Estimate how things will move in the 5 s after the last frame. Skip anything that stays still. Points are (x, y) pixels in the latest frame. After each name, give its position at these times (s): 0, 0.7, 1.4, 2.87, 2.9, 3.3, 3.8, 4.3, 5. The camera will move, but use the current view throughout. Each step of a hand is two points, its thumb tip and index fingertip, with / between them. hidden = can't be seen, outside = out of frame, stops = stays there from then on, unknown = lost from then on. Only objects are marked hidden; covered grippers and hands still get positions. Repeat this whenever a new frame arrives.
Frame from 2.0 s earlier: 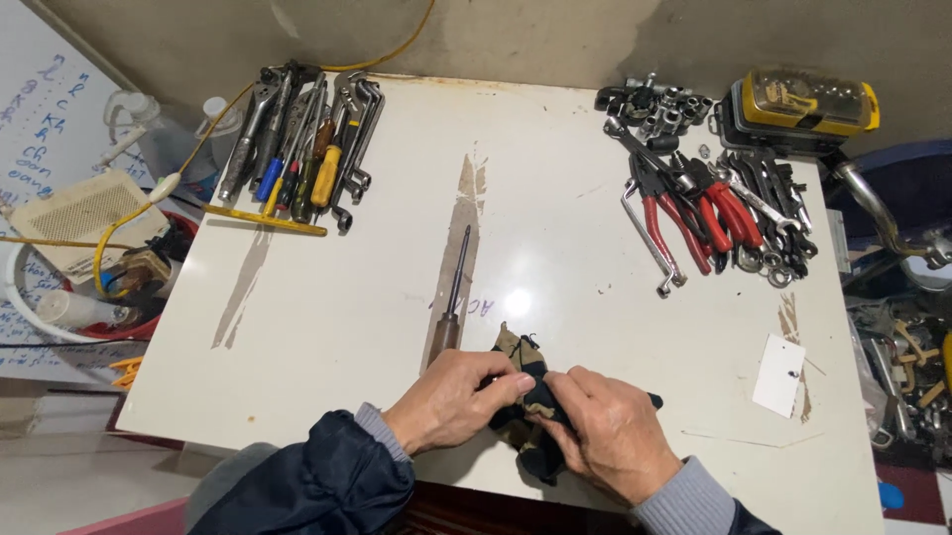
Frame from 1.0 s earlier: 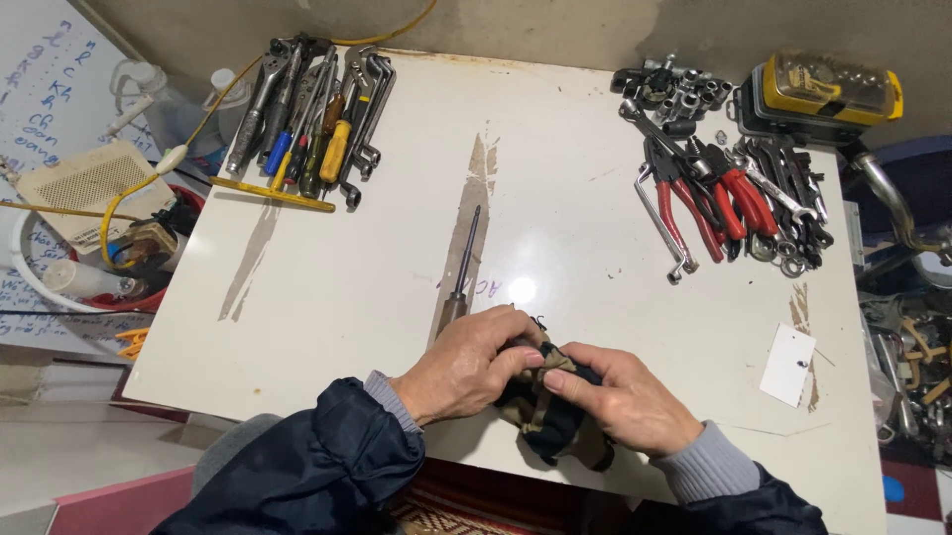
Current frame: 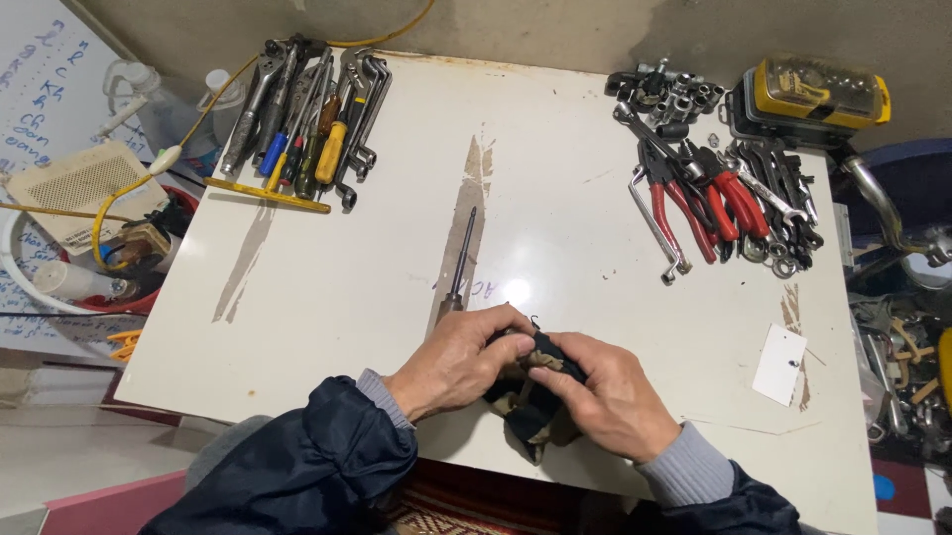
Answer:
khaki and black rag: (535, 403) (527, 393) (527, 395) (543, 404) (543, 404) (535, 391) (539, 396) (532, 390) (550, 362)
left hand: (526, 340)/(531, 347) (528, 340)/(527, 354) (531, 326)/(492, 373) (527, 339)/(525, 346) (526, 338)/(525, 344) (524, 322)/(494, 353) (527, 342)/(519, 347) (523, 326)/(476, 364) (518, 324)/(498, 357)
right hand: (537, 371)/(527, 343) (536, 374)/(532, 344) (546, 368)/(542, 346) (545, 361)/(542, 371) (546, 360)/(546, 372) (553, 369)/(566, 363) (548, 373)/(566, 382) (567, 376)/(563, 369) (590, 331)/(579, 317)

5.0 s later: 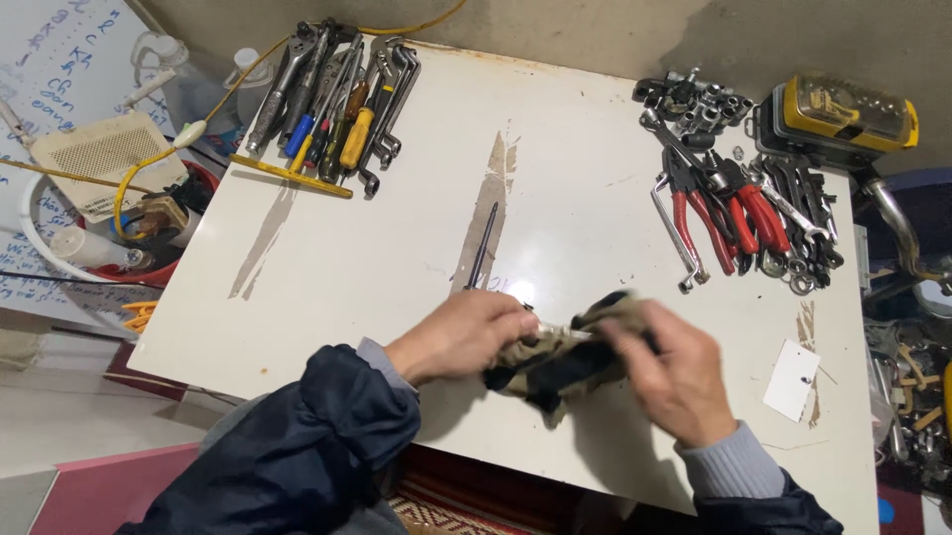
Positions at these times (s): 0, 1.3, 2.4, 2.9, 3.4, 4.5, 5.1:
khaki and black rag: (568, 360) (574, 324) (577, 324) (581, 328) (580, 332) (570, 332) (571, 332)
small clear-handled tester screwdriver: (553, 328) (581, 331) (586, 336) (582, 343) (580, 346) (574, 338) (578, 338)
left hand: (538, 319)/(516, 351) (578, 357)/(565, 366) (578, 343)/(577, 369) (579, 355)/(571, 361) (582, 366)/(562, 373) (576, 353)/(567, 362) (578, 351)/(565, 357)
right hand: (611, 331)/(600, 316) (598, 320)/(578, 307) (603, 314)/(591, 311) (606, 316)/(595, 311) (600, 320)/(593, 311) (593, 319)/(576, 316) (589, 328)/(574, 318)

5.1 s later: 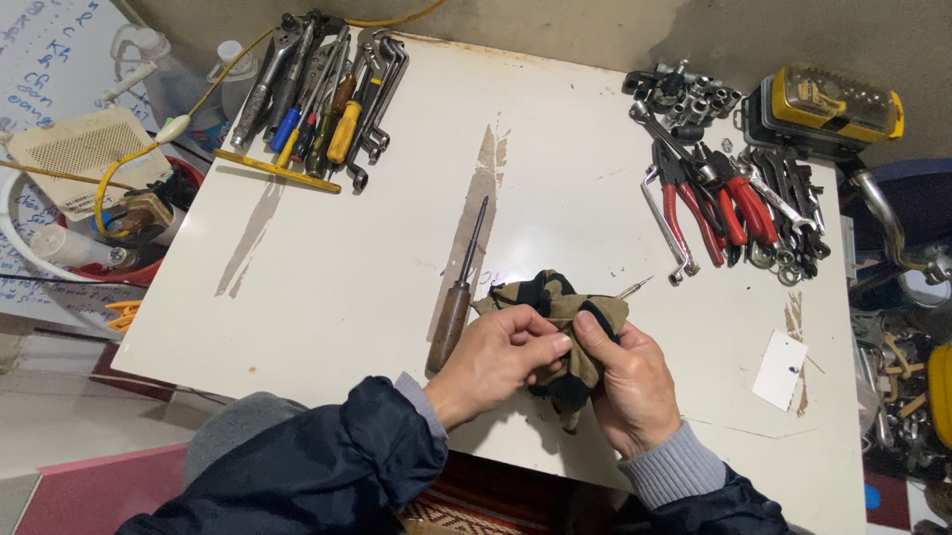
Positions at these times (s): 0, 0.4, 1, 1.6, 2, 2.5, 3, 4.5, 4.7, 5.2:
khaki and black rag: (562, 324) (569, 330) (578, 319) (590, 315) (554, 316) (538, 330) (548, 323) (544, 326) (563, 318) (571, 322)
small clear-handled tester screwdriver: (570, 330) (573, 336) (568, 295) (560, 280) (554, 303) (553, 303) (552, 299) (551, 302) (557, 312) (556, 323)
left hand: (569, 343)/(556, 349) (569, 337)/(560, 361) (554, 320)/(554, 332) (544, 308)/(558, 307) (537, 317)/(546, 337) (530, 305)/(557, 314) (531, 305)/(552, 318) (532, 302)/(554, 304) (539, 308)/(564, 310) (545, 312)/(569, 318)
right hand: (580, 319)/(565, 311) (595, 309)/(579, 320) (609, 306)/(576, 339) (619, 293)/(612, 282) (568, 308)/(564, 289) (545, 330)/(544, 310) (564, 314)/(563, 294) (558, 311)/(557, 290) (585, 296)/(582, 276) (596, 296)/(590, 279)

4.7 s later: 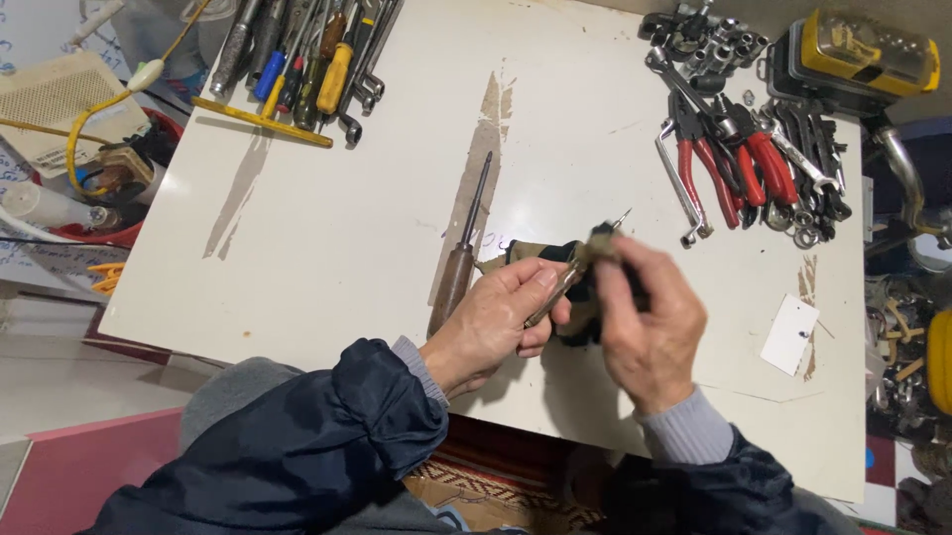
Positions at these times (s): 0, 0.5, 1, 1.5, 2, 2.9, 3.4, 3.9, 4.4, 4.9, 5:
khaki and black rag: (577, 282) (584, 287) (579, 289) (605, 285) (583, 285) (607, 283) (610, 280) (578, 286) (627, 284) (599, 298) (603, 298)
small clear-handled tester screwdriver: (568, 276) (568, 288) (567, 280) (587, 279) (573, 279) (582, 281) (580, 278) (563, 291) (575, 279) (587, 291) (589, 291)
left hand: (550, 271)/(576, 274) (556, 276)/(580, 283) (551, 263)/(573, 278) (567, 271)/(569, 302) (563, 261)/(567, 300) (565, 273)/(568, 296) (562, 270)/(568, 300) (559, 268)/(565, 299) (555, 267)/(571, 302) (585, 305)/(585, 307) (581, 301)/(586, 307)
right hand: (601, 259)/(599, 237) (613, 260)/(607, 241) (608, 259)/(606, 239) (658, 247)/(656, 224) (614, 258)/(611, 235) (668, 234)/(661, 213) (669, 230)/(670, 212) (589, 274)/(600, 254) (703, 243)/(707, 231) (630, 258)/(624, 248) (634, 257)/(627, 250)

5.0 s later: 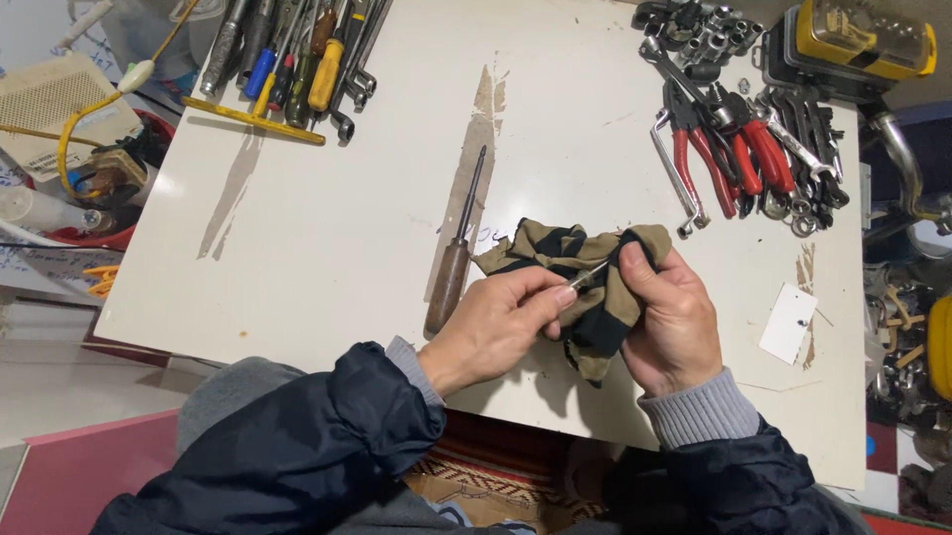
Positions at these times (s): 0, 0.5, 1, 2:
small clear-handled tester screwdriver: (580, 281) (579, 277) (594, 270) (602, 271)
left hand: (572, 291)/(578, 297) (571, 299)/(561, 276) (570, 282)/(577, 299) (571, 292)/(569, 315)
right hand: (625, 245)/(618, 239) (639, 240)/(627, 239) (653, 231)/(622, 224) (594, 269)/(590, 256)

